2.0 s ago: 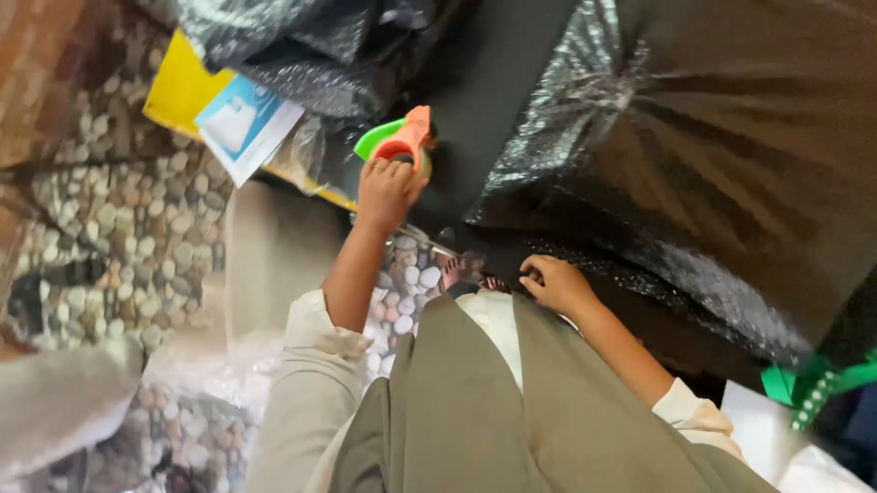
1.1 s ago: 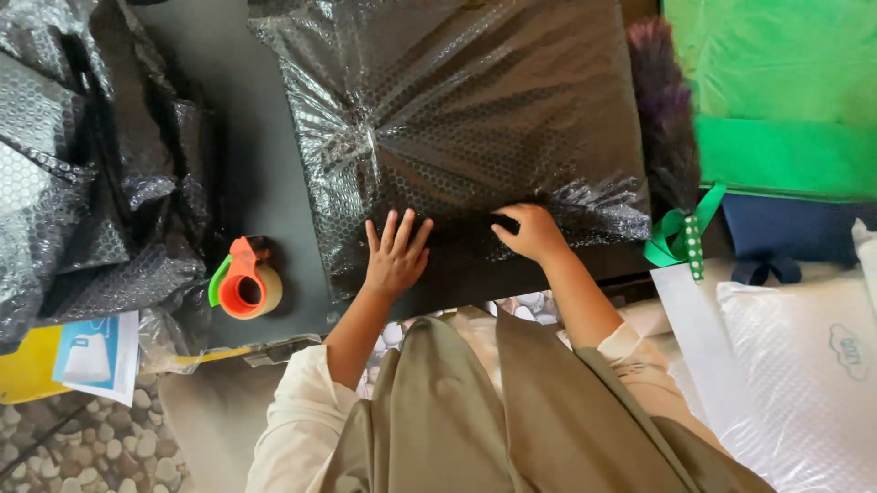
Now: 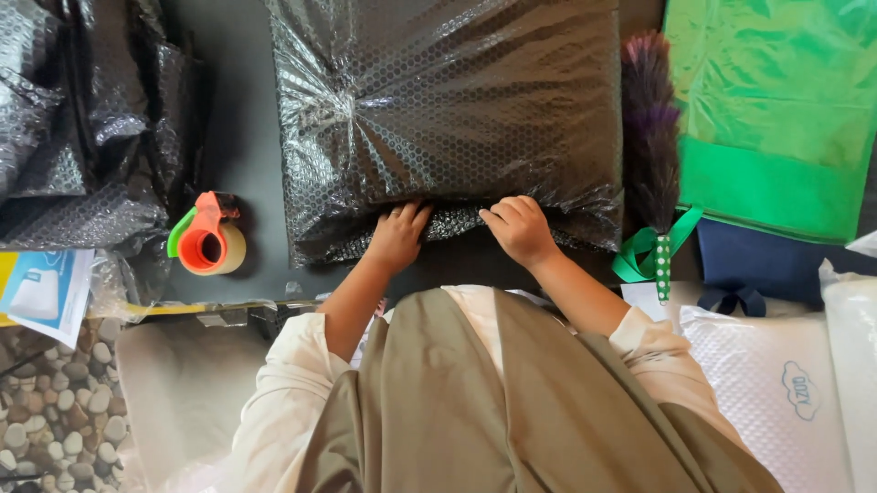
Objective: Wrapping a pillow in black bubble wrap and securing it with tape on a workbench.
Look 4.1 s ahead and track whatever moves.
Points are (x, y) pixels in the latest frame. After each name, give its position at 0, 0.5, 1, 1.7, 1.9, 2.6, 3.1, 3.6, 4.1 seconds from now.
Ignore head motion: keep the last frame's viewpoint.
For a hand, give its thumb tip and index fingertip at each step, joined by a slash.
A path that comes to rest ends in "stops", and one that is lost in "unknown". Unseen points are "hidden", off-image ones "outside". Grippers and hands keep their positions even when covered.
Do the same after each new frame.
pillow in black bubble wrap: (449, 103) (454, 94) (453, 95) (453, 97) (451, 96) (431, 100) (438, 110) (444, 113) (443, 115)
strip of clear tape: (222, 318) (222, 318) (222, 318) (222, 318) (222, 318) hidden hidden (177, 327) (189, 352)
left hand: (417, 243)/(429, 205) (422, 207)/(423, 207) (451, 206)/(440, 184) (449, 197)/(440, 185) (450, 200)/(440, 186) (167, 359)/(166, 357) (167, 323)/(174, 309) (170, 337)/(179, 339) (190, 366)/(187, 376)
right hand: (484, 212)/(486, 215) (492, 202)/(492, 199) (493, 194)/(505, 184) (477, 221)/(468, 201) (475, 219)/(467, 197) (462, 200)/(474, 190) (458, 200)/(475, 195) (458, 200)/(474, 195) (464, 205)/(475, 195)

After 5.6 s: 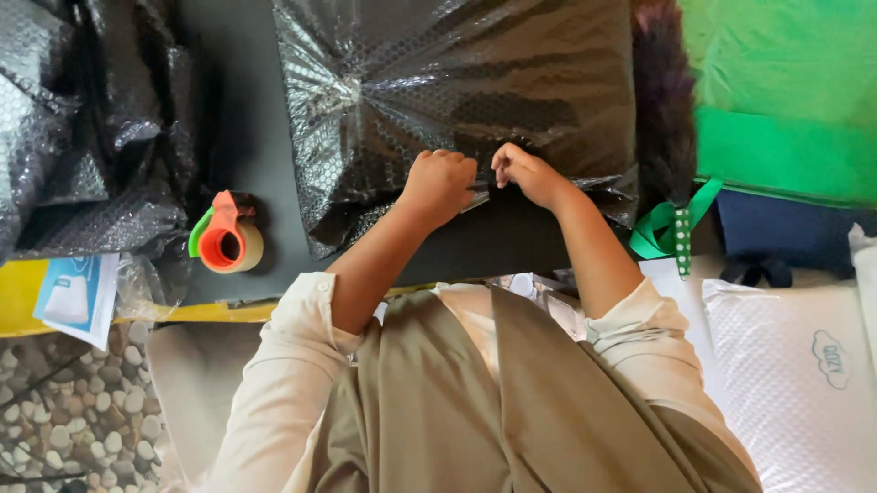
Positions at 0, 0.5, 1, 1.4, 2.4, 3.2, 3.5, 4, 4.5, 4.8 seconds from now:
strip of clear tape: (478, 193) (482, 178) (475, 176) stops
left hand: (465, 197)/(466, 180) (470, 200)/(465, 165) (466, 200)/(460, 163) (469, 196)/(460, 161) (474, 166)/(463, 158) (471, 157)/(462, 120) (433, 146)/(418, 135) (331, 219)/(302, 209) (338, 224)/(328, 222) (344, 221)/(337, 211)
right hand: (510, 171)/(494, 170) (481, 199)/(495, 177) (483, 202)/(494, 177) (486, 207)/(489, 193) (489, 190)/(488, 193) (483, 190)/(478, 169) (473, 185)/(468, 159) (455, 185)/(454, 158) (368, 221)/(367, 221) (368, 232)/(375, 239)

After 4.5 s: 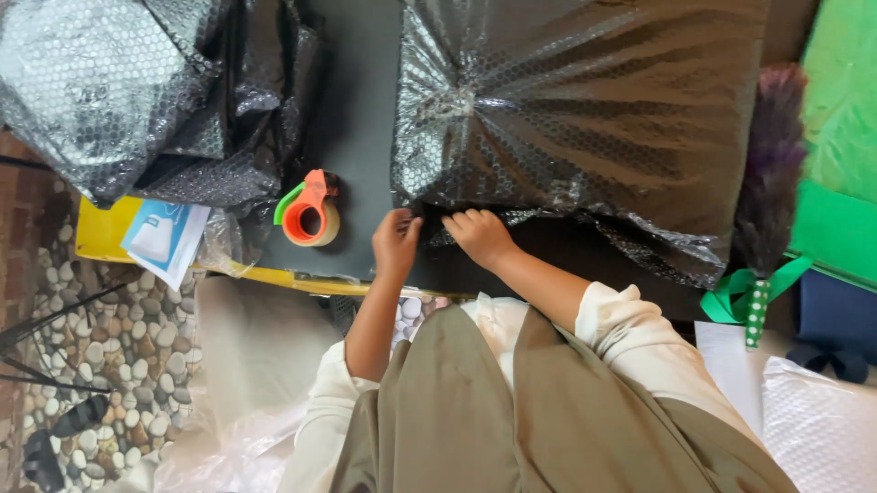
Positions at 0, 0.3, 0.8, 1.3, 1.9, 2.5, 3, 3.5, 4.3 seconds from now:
pillow in black bubble wrap: (575, 107) (575, 105) (569, 108) (564, 110) (563, 107) (558, 108) (544, 118) (515, 118) (519, 124)
left hand: (418, 219)/(409, 215) (423, 217)/(419, 206) (420, 228)/(426, 207) (407, 214)/(415, 209) (413, 195)/(412, 186) (417, 185)/(404, 174) (330, 195)/(326, 190) (288, 286)/(272, 271) (295, 295)/(292, 299)
right hand: (450, 223)/(449, 223) (447, 233)/(452, 241) (429, 203)/(431, 208) (427, 228)/(422, 200) (429, 206)/(443, 198) (424, 200)/(422, 199) (422, 193)/(425, 188) stops

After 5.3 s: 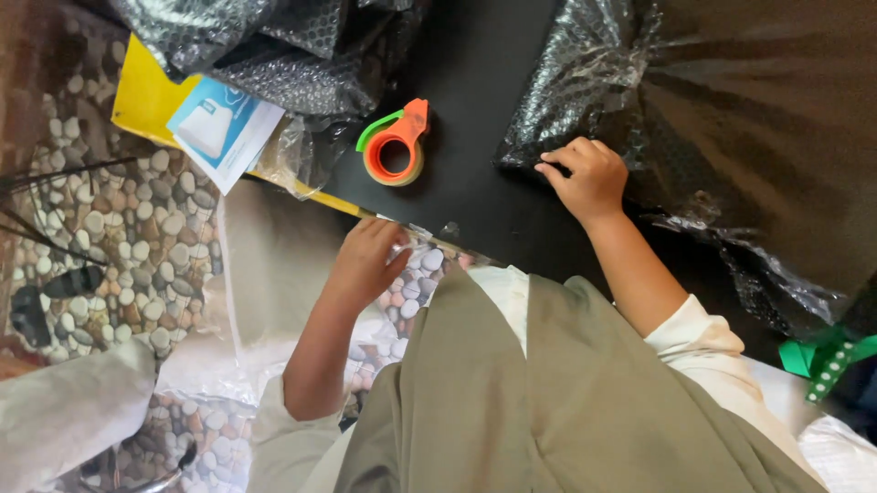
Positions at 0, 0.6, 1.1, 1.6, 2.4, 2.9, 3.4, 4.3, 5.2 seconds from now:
pillow in black bubble wrap: (726, 116) (742, 130) (746, 133) (742, 136) (734, 142) (735, 141) (744, 140) (715, 103) (748, 102)
strip of clear tape: (404, 244) (530, 156) (528, 152) (526, 155) (527, 153) (528, 146) (534, 155) hidden hidden
left hand: (410, 249)/(402, 245) (517, 160)/(520, 140) (519, 156)/(521, 135) (522, 153)/(527, 138) (529, 139)/(526, 136) (533, 140)/(529, 134) (532, 170)/(521, 153) (731, 300)/(771, 294) (763, 282)/(776, 281)
right hand: (543, 165)/(546, 160) (543, 168)/(553, 163) (543, 158)/(546, 160) (536, 170)/(540, 173) (532, 176)/(532, 187) (529, 210)/(527, 188) (553, 210)/(545, 187) (776, 316)/(798, 314) (726, 295)/(763, 270)

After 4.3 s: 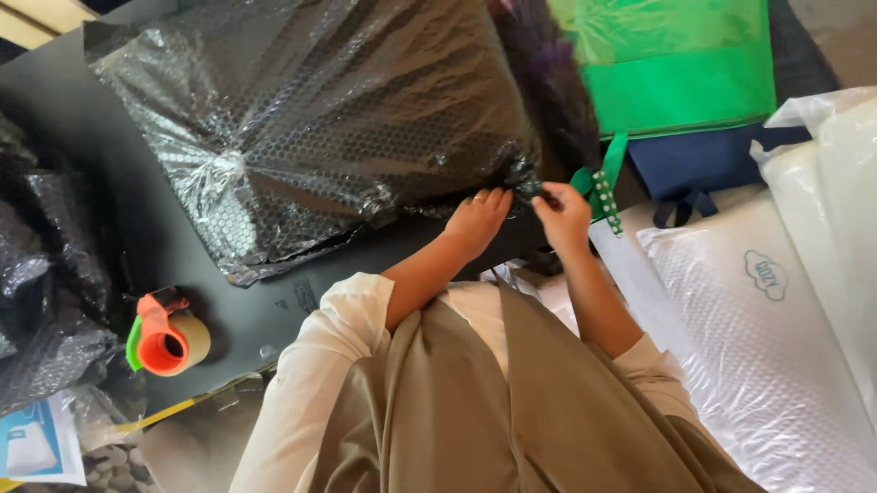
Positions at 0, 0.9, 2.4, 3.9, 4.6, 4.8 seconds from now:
pillow in black bubble wrap: (336, 116) (335, 108) (340, 107) (373, 118) stops
left hand: (498, 215)/(509, 192) (482, 196)/(490, 187) (489, 163)/(491, 163) (258, 358)/(248, 347) (263, 363)/(264, 363) (263, 366)/(262, 364)
right hand: (535, 199)/(545, 184) (494, 214)/(487, 182) (510, 170)/(523, 137) (527, 136)/(538, 129) (523, 141)/(536, 134) (522, 142)/(536, 134)

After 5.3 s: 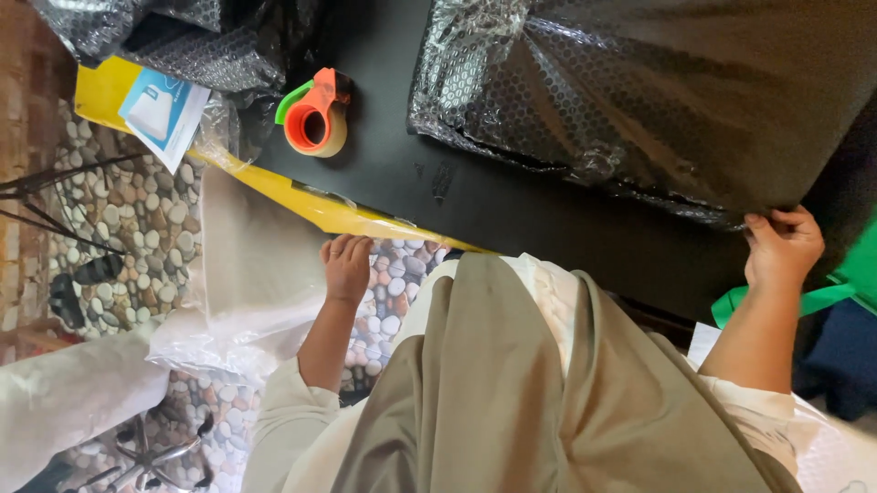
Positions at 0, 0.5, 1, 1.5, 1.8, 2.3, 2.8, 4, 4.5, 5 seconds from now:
pillow in black bubble wrap: (630, 79) (637, 77) (633, 53) (642, 55) (669, 45) (699, 52) (692, 54) (664, 24) (586, 11) (583, 7)
strip of clear tape: (343, 236) (353, 247) (378, 281) (597, 257) (750, 256) (743, 223) (741, 224) hidden hidden hidden
left hand: (369, 247)/(370, 239) (364, 266)/(363, 255) (359, 283)/(363, 282) (604, 232)/(605, 224) (743, 230)/(755, 226) (745, 194)/(758, 187) (715, 233)/(770, 210) (631, 180)/(575, 155) (414, 47)/(382, 15) (515, 156)/(442, 132)
right hand: (749, 215)/(775, 220) (743, 215)/(769, 215) (732, 211)/(756, 209) (733, 212)/(757, 206) (741, 214)/(764, 209) (752, 216)/(771, 212) (771, 213)/(771, 212) (800, 127)/(832, 121) (561, 173)/(565, 168) (655, 151)/(655, 155)

